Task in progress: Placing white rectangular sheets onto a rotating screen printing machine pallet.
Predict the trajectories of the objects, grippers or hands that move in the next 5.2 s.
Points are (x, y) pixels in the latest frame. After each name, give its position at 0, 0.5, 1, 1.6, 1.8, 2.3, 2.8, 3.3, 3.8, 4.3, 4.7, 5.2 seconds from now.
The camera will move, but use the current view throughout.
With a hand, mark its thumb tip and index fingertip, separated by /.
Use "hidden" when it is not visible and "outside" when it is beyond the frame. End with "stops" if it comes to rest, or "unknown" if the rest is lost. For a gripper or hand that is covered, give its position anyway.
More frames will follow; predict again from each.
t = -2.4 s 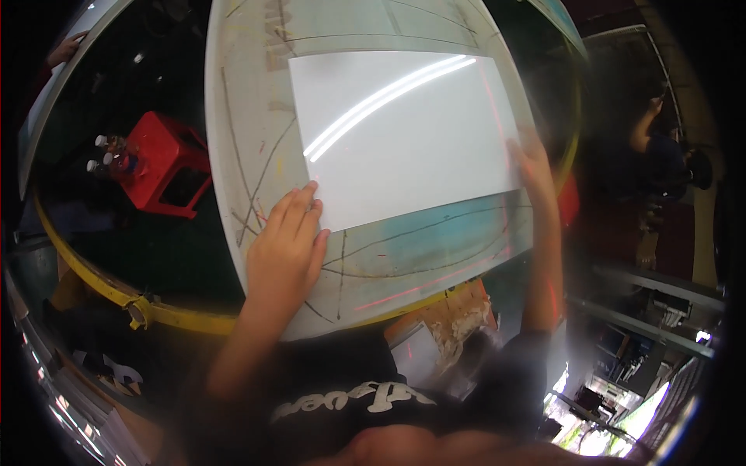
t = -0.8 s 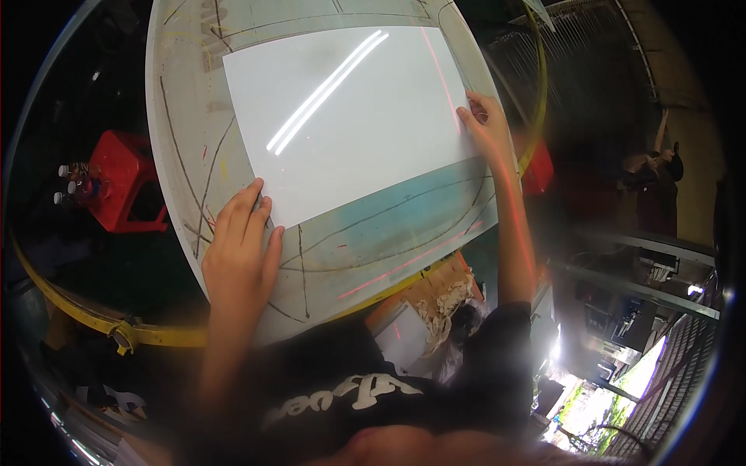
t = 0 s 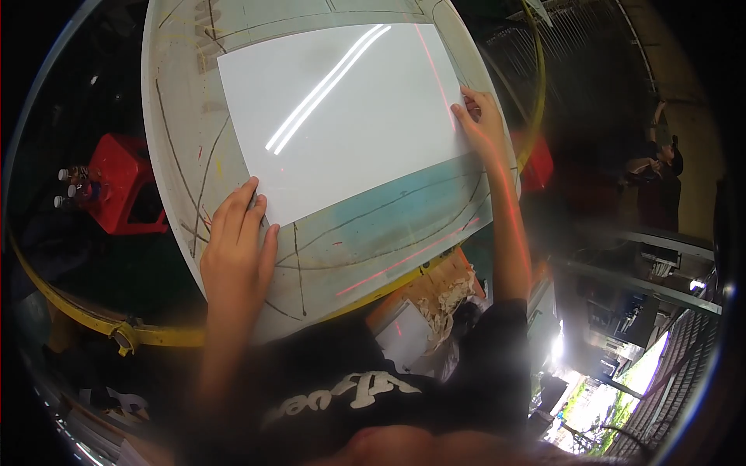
white glossy rectangular sheet: (346, 114) (355, 114) (390, 308) (390, 308) (390, 308) (390, 308) (390, 308) hidden hidden hidden hidden hidden
white glossy rectangular sheet: hidden hidden hidden hidden hidden (470, 386) (466, 391) (527, 439) (522, 278) (432, 125) (418, 132) (414, 137)
left hand: (265, 229)/(263, 202) (266, 250)/(257, 206) (294, 325)/(278, 301) (296, 365)/(279, 355) (286, 378)/(262, 370) (290, 366)/(289, 348) (332, 366)/(350, 347) (430, 401)/(449, 373) (316, 240)/(305, 192) (280, 250)/(279, 217) (291, 256)/(284, 223) (292, 261)/(285, 227)
right hand: (453, 108)/(461, 88) (464, 106)/(469, 82) outside outside/(555, 459) outside (507, 328)/(515, 318) (476, 342)/(485, 335) (501, 370)/(499, 378) (558, 233)/(558, 205) (502, 108)/(502, 98) (495, 108)/(495, 95) (494, 107)/(496, 96)

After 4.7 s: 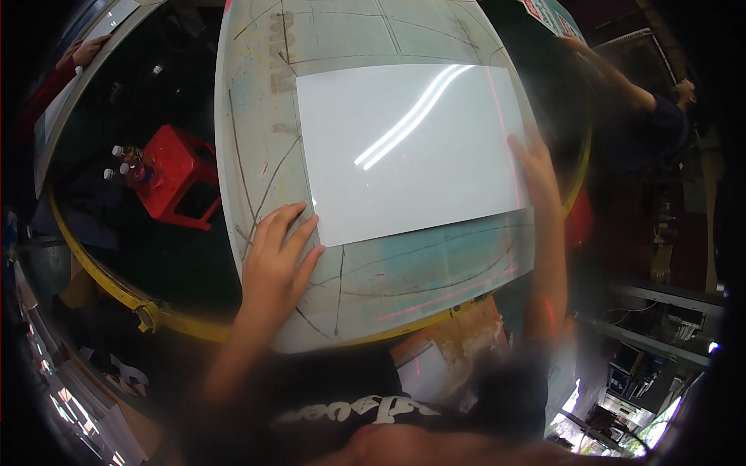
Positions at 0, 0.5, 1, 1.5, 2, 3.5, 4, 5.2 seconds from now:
white glossy rectangular sheet: (414, 151) (410, 156) (410, 155) (405, 158) (407, 159) (414, 165) (401, 160) (469, 260)
left hand: (315, 249)/(313, 220) (315, 253)/(313, 223) (315, 254)/(313, 226) (316, 254)/(313, 227) (313, 253)/(313, 226) (308, 247)/(309, 222) (315, 249)/(313, 216) (347, 298)/(378, 293)
right hand: (510, 135)/(512, 124) (507, 135)/(512, 124) (506, 135)/(510, 124) (507, 134)/(512, 122) (502, 136)/(516, 122) (490, 138)/(505, 123) (488, 137)/(496, 114) (522, 366)/(535, 377)

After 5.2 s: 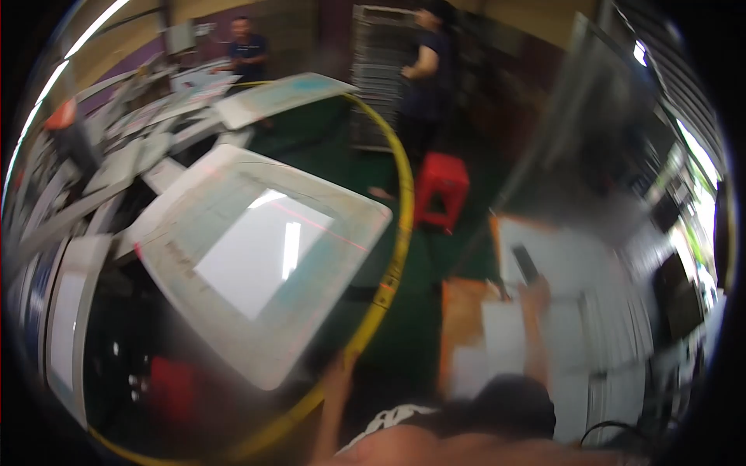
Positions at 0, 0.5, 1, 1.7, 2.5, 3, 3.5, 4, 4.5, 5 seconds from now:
white glossy rectangular sheet: (505, 338) (505, 352) (512, 351) (513, 355) (339, 246) (269, 228) (266, 243) (266, 244) (281, 249) (264, 246)
left hand: (345, 374)/(355, 351) (343, 372)/(350, 351) (342, 370)/(351, 349) (380, 386)/(381, 366) (282, 302)/(286, 293) (217, 274)/(202, 263) (246, 334)/(233, 317) (252, 332)/(237, 315) unknown
right hand: (521, 284)/(541, 274) (518, 300)/(541, 278) (527, 297)/(545, 277) (493, 314)/(498, 304) (406, 176)/(413, 138) (338, 180)/(334, 170) (324, 187)/(322, 179) (325, 189)/(322, 179) stops

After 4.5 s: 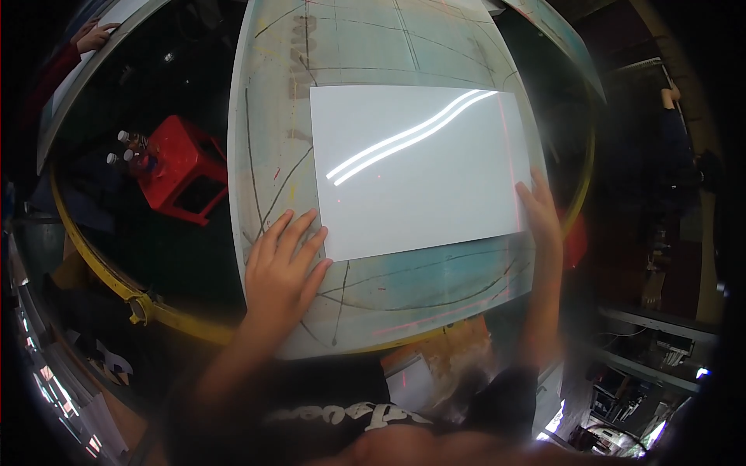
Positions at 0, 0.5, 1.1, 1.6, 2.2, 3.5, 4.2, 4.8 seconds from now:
white glossy rectangular sheet: hidden hidden hidden hidden hidden (446, 423) (493, 455) (443, 340)
right hand: (516, 182)/(519, 164) (513, 184)/(519, 164) (504, 183)/(516, 162) (502, 185)/(515, 163) (500, 184)/(512, 162) (468, 390)/(482, 385) (493, 413)/(491, 423) (521, 364)/(550, 352)

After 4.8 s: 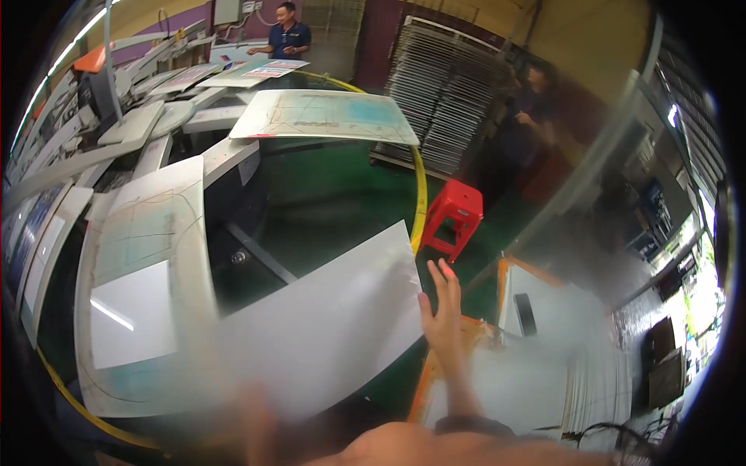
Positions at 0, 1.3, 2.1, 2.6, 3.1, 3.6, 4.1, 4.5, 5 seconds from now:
white glossy rectangular sheet: (326, 326) (282, 249) (273, 254) (291, 261) (291, 262) (271, 257) (271, 256) (289, 264) (272, 257)
left hand: (256, 381)/(250, 364) (262, 332)/(251, 315) (266, 335)/(254, 319) unknown
right hand: (420, 297)/(428, 267) (355, 214)/(353, 206) (345, 214)/(345, 207) (345, 215)/(345, 208) (345, 214)/(345, 206) (344, 215)/(346, 205) (343, 216)/(343, 208) (343, 219)/(344, 206) (342, 223)/(342, 209)

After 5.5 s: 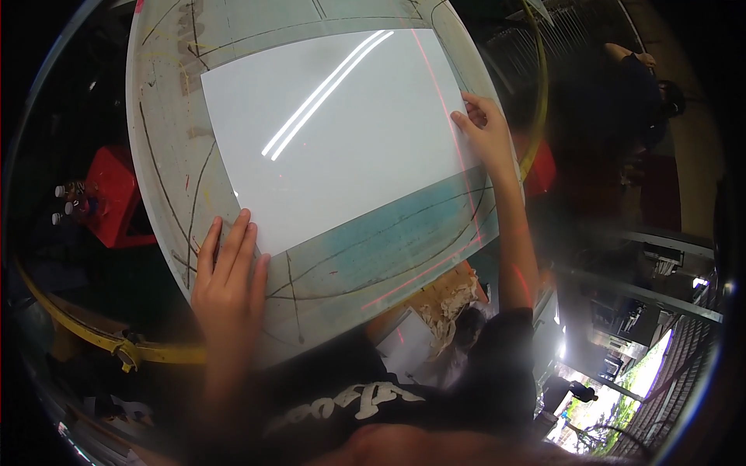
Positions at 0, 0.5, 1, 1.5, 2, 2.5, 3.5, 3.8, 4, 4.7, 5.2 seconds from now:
white glossy rectangular sheet: (338, 133) (337, 131) (340, 134) (345, 134) (363, 173) (363, 173) hidden hidden hidden hidden hidden
white glossy rectangular sheet: hidden hidden hidden hidden hidden (458, 369) (470, 326) (442, 268) (410, 226) (385, 127) (375, 127)
left hand: (257, 258)/(250, 230) (253, 258)/(249, 227) (254, 259)/(251, 227) (252, 257)/(250, 224) (284, 336)/(290, 314) (350, 358)/(370, 343) (333, 310)/(321, 275) (291, 313)/(280, 269) (306, 275)/(286, 234) (287, 259)/(277, 229) (287, 260)/(277, 233)
right hand: (451, 115)/(460, 96) (450, 113)/(459, 95) (450, 117)/(459, 97) (449, 118)/(454, 90) (489, 292)/(509, 276) (472, 333)/(479, 326) (525, 346)/(558, 341) (520, 292)/(539, 261) (508, 235)/(511, 212) (489, 130)/(486, 116) (484, 124)/(480, 111)

